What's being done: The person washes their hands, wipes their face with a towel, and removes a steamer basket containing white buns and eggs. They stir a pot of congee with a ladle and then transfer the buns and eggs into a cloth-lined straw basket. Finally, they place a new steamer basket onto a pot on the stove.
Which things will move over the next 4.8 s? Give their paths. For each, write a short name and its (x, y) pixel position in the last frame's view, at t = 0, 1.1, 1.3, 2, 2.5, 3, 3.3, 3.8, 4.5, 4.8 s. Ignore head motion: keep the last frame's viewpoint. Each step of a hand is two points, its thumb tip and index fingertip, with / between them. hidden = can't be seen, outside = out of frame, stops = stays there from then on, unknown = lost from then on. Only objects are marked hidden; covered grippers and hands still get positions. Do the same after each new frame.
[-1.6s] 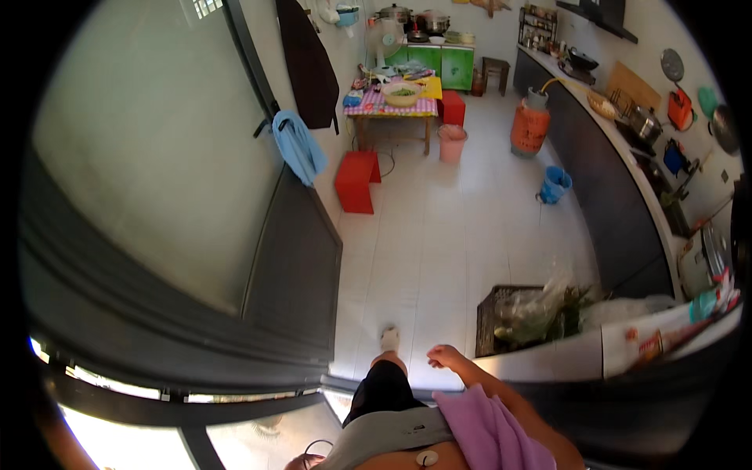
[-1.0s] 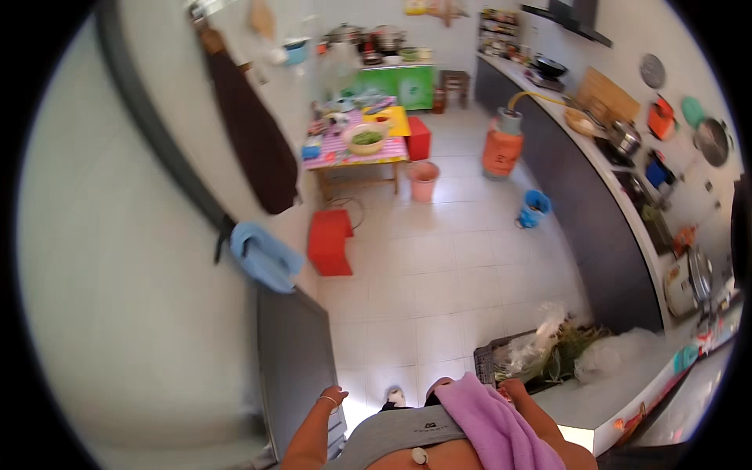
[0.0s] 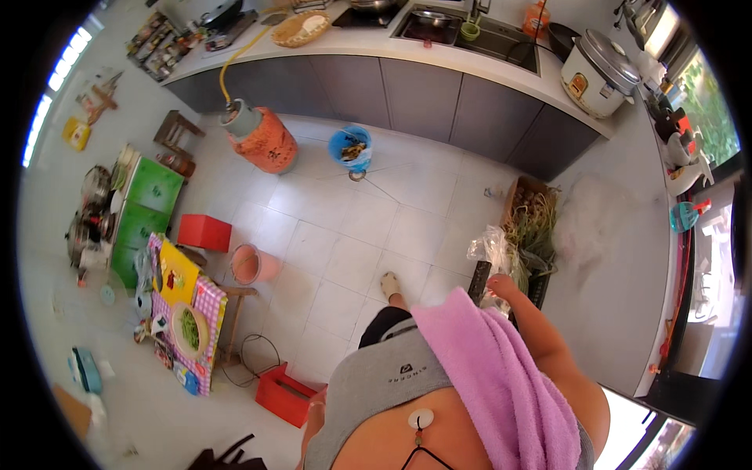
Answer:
curved steel faucet: (476, 9) (476, 9) (476, 9) (476, 9) outside outside outside outside stops
left hand: (339, 382)/(340, 386) (428, 115)/(427, 110) (454, 79)/(455, 76) (473, 44)/(471, 42) (481, 31)/(481, 25) (489, 25)/(491, 17) (490, 28)/(492, 19) (475, 31)/(478, 41) (493, 20)/(490, 22) (502, 13)/(509, 21)
right hand: (487, 286)/(489, 291) (503, 150)/(498, 152) (494, 112)/(489, 113) (456, 77)/(453, 61) (534, 42)/(513, 39) (513, 36)/(496, 30) (492, 36)/(484, 34) (484, 36)/(475, 31) (493, 61)/(492, 64) (506, 24)/(499, 25)

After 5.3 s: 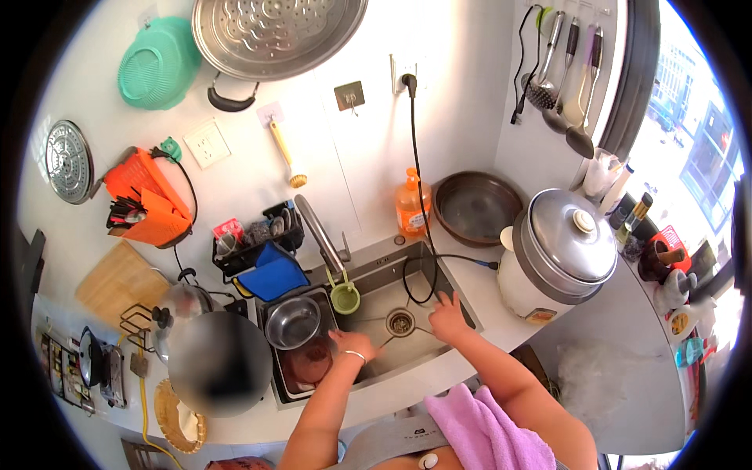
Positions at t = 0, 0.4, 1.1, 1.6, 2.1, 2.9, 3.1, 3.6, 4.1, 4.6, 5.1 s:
metal rice cooker lid: (573, 233) (573, 233) (573, 233) (573, 233) (573, 233) (573, 233) (574, 236) (575, 231) (424, 176) (367, 318) (371, 334)
pink towel: (484, 432) (480, 433) (423, 448) (403, 439) (392, 451) (574, 421) (592, 423) (599, 425) (572, 422) stops
left hand: (381, 340)/(375, 335) (400, 360)/(394, 344) (425, 437)/(462, 417) outside/(463, 428) outside/(461, 468) (578, 242)/(585, 216) (571, 232)/(580, 210) (571, 222)/(582, 206) (423, 180)/(420, 166) (357, 323)/(371, 313) (358, 343)/(372, 333)
right hand: (422, 328)/(421, 322) (521, 429)/(498, 425) outside/(428, 445) outside/(387, 468) outside/(388, 458) (596, 392)/(583, 387) (606, 380)/(595, 372) (610, 405)/(589, 393) (610, 364)/(595, 353) (605, 272)/(612, 256) (582, 275)/(593, 261)

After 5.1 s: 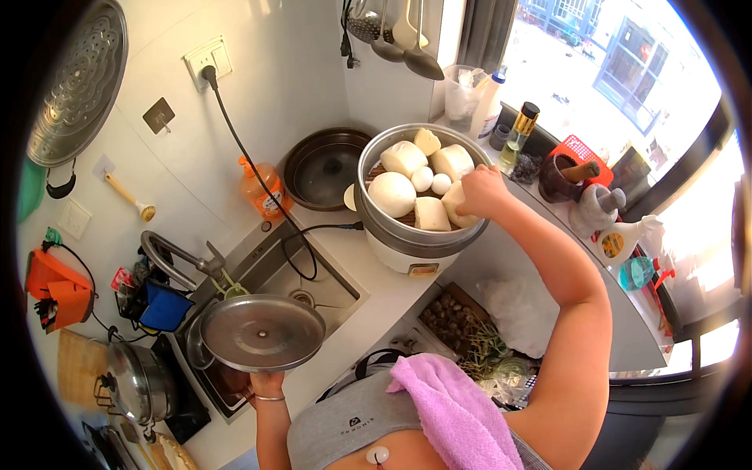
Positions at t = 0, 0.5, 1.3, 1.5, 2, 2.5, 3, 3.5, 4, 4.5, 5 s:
metal rice cooker lid: (262, 333) (293, 336) (225, 362) (227, 367) (219, 371) stops
left hand: (249, 347)/(260, 333) (281, 349)/(286, 335) (226, 370)/(207, 363) (228, 371)/(209, 363) (216, 373)/(198, 365) (214, 375)/(194, 369) (237, 384)/(221, 378) (243, 409)/(232, 405) (250, 392)/(240, 386) (251, 394)/(244, 390) (254, 384)/(249, 381)
right hand: (460, 216)/(473, 196) (471, 206)/(468, 221) (412, 344)/(408, 333) (411, 342)/(405, 331) (443, 306)/(431, 293) (478, 171)/(472, 153) (432, 147)/(422, 139) (425, 135)/(415, 123) (424, 154)/(402, 155) (437, 182)/(403, 164) (426, 182)/(391, 142)

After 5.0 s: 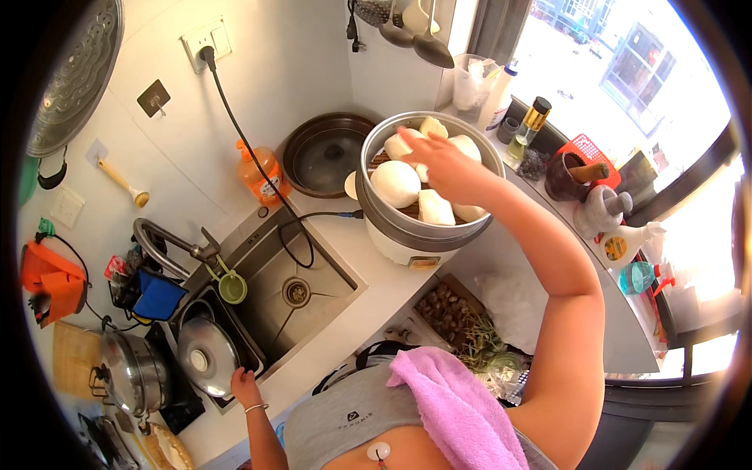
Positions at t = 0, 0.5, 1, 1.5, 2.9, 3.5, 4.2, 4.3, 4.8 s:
metal rice cooker lid: (209, 356) (209, 356) (209, 356) (213, 356) (295, 304) stops
translucent pink water scoop: (254, 397) (254, 397) (254, 397) (254, 397) (254, 397) (224, 364) (231, 366) (238, 347) (256, 288)
left hand: (250, 372)/(244, 368) (259, 381)/(253, 377) (234, 367)/(222, 365) (213, 355)/(196, 349) (303, 303)/(298, 297) (261, 388)/(248, 393) (235, 401)/(236, 399) (248, 387)/(246, 380) (241, 334)/(220, 332)
right hand: (437, 173)/(403, 129) (550, 126)/(548, 109) (523, 209)/(517, 192) (505, 226)/(497, 213) (538, 279)/(531, 272) (399, 299)/(390, 294) (309, 337)/(294, 332) (285, 350)/(266, 343) (256, 272)/(266, 268)

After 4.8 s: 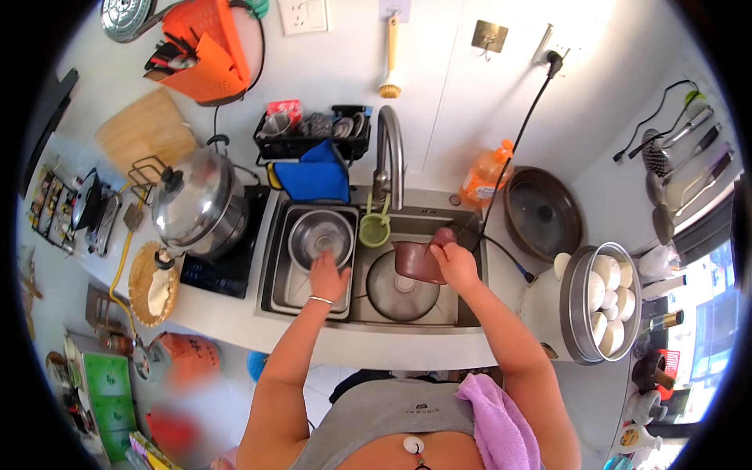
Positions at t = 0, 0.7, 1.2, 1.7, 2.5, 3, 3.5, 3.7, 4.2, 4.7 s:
metal steamer basket with buns and eggs: (605, 302) (605, 302) (605, 302) (605, 302) (600, 302) (613, 304) (361, 276) (324, 259) (307, 252) (307, 252)
translucent pink water scoop: (421, 260) (462, 134) (467, 127) (464, 121) stops
left hand: (350, 272)/(331, 252) (298, 317)/(286, 307) (305, 316)/(299, 306) (402, 300)/(400, 297) (579, 252)/(572, 253) (564, 253)/(552, 260) (308, 254)/(301, 264) (268, 238)/(271, 252) (257, 264)/(253, 258) (305, 322)/(304, 320)
right hand: (434, 250)/(441, 253) (478, 88)/(479, 112) (478, 105)/(492, 103) (534, 346)/(539, 328) (628, 324)/(627, 326) (660, 301)/(659, 303) (429, 268)/(434, 266) (375, 250)/(380, 248) (379, 275)/(378, 271) (588, 319)/(583, 309)

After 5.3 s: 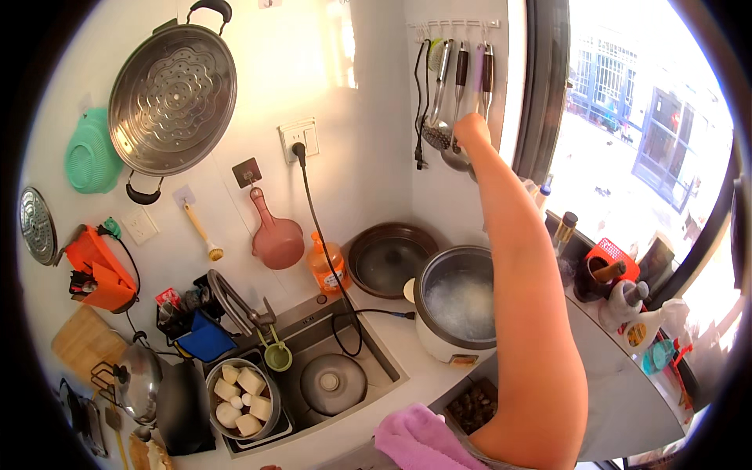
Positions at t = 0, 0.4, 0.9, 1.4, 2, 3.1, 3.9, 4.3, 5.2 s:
cream ladle with purple handle: (474, 106) (474, 109) (441, 116) (434, 90) (423, 65) (469, 214) (511, 313) (492, 337) (469, 301)
pink towel: (423, 441) (423, 441) (423, 441) (423, 441) (423, 441) (423, 441) (423, 441) (423, 441) outside
left hand: (281, 466)/(278, 465) outside outside outside outside outside outside outside outside/(330, 468)
right hand: (461, 126)/(464, 127) (467, 126)/(467, 126) (442, 97)/(445, 104) (437, 65)/(446, 70) (431, 43)/(437, 48) (472, 191)/(474, 197) (526, 315)/(521, 310) (503, 346)/(502, 335) (476, 316)/(477, 306)

